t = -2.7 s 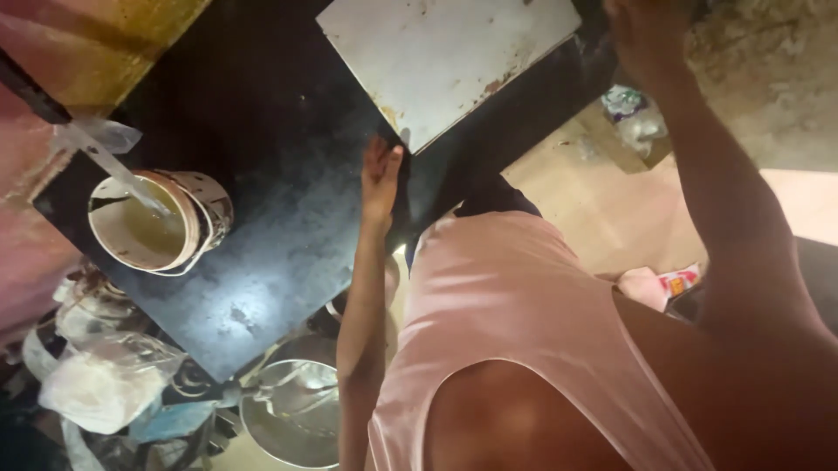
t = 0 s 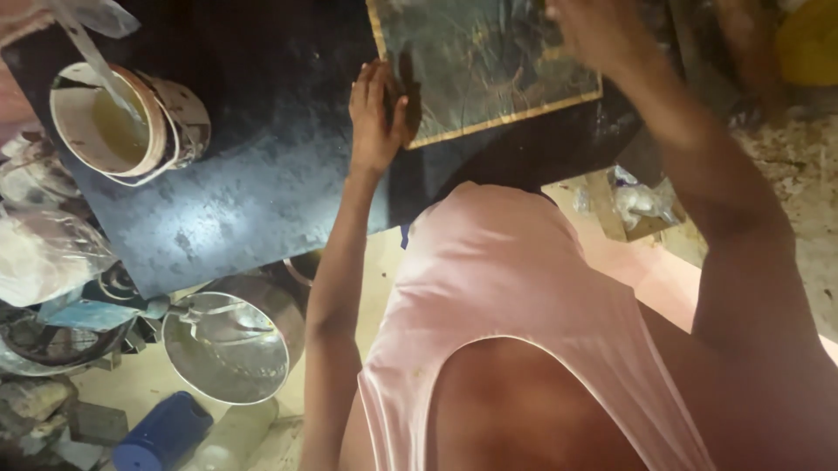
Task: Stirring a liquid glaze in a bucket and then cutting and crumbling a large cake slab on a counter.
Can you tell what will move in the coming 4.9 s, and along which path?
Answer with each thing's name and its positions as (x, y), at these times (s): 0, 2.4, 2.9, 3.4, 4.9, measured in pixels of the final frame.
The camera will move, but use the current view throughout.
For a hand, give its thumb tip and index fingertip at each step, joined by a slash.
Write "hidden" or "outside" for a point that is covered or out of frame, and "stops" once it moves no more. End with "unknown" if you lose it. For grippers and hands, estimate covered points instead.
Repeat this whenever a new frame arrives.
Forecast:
golden-brown cake slab: (490, 79) (490, 79) (492, 81) (368, 23) (401, 95)
left hand: (403, 102)/(383, 65) (405, 95)/(382, 72) (409, 49)/(407, 45) (297, 91)/(247, 40) (388, 115)/(363, 77)
right hand: (554, 19)/(558, 18) (767, 190)/(800, 193) (578, 17)/(588, 11) unknown

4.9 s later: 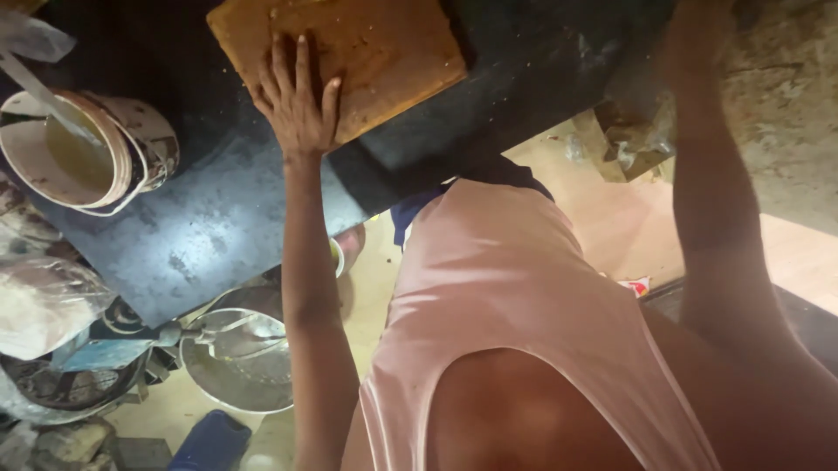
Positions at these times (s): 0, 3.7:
right hand: (641, 22)/outside (501, 119)/(516, 81)

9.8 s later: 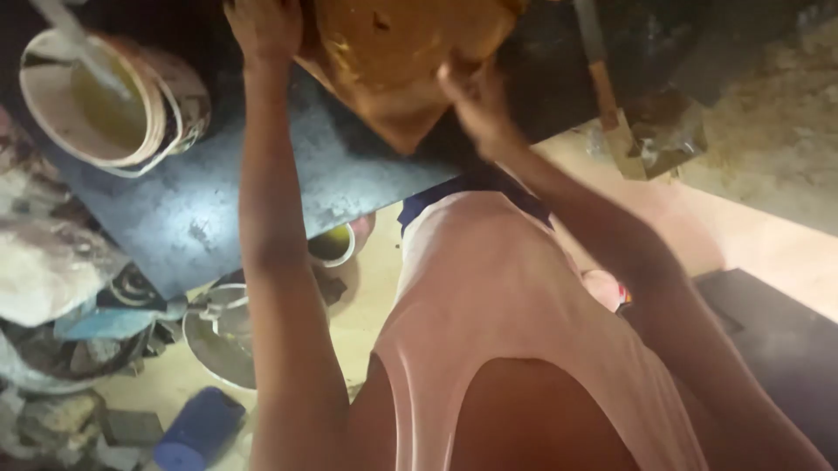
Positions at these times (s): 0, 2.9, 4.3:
golden-brown cake slab: (399, 52) (352, 89) (387, 62)
long wooden-handled knife: (596, 59) (491, 139) (585, 78)
right hand: (441, 72)/(465, 43) (497, 187)/(502, 154) (442, 102)/(455, 82)

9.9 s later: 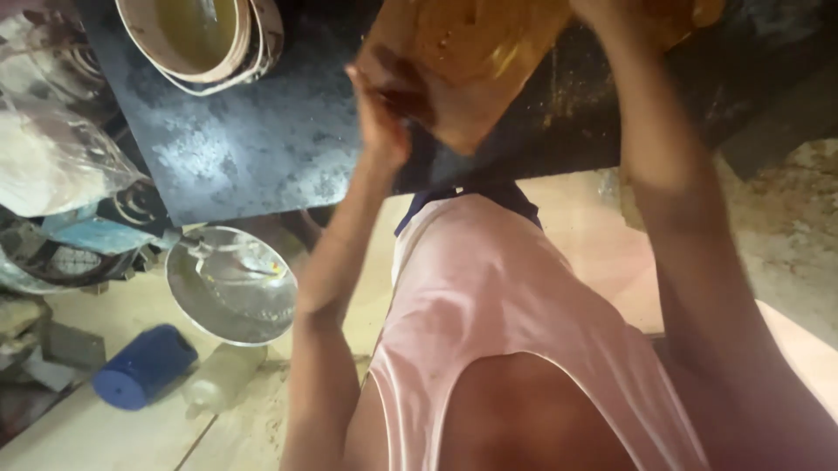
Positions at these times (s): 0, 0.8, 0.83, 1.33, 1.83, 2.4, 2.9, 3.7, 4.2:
golden-brown cake slab: (465, 55) (390, 38) (390, 38) (390, 38) (390, 38) (390, 38) (390, 38) (389, 19) (415, 21)
long wooden-handled knife: hidden (587, 61) (587, 60) (504, 95) (426, 108) (384, 105) (478, 84) (471, 82) (443, 73)
left hand: (350, 81)/(384, 67) (336, 55)/(324, 18) (335, 56)/(323, 17) (337, 57)/(328, 19) (334, 60)/(329, 25) (341, 76)/(336, 41) (397, 101)/(389, 52) (418, 26)/outside outside

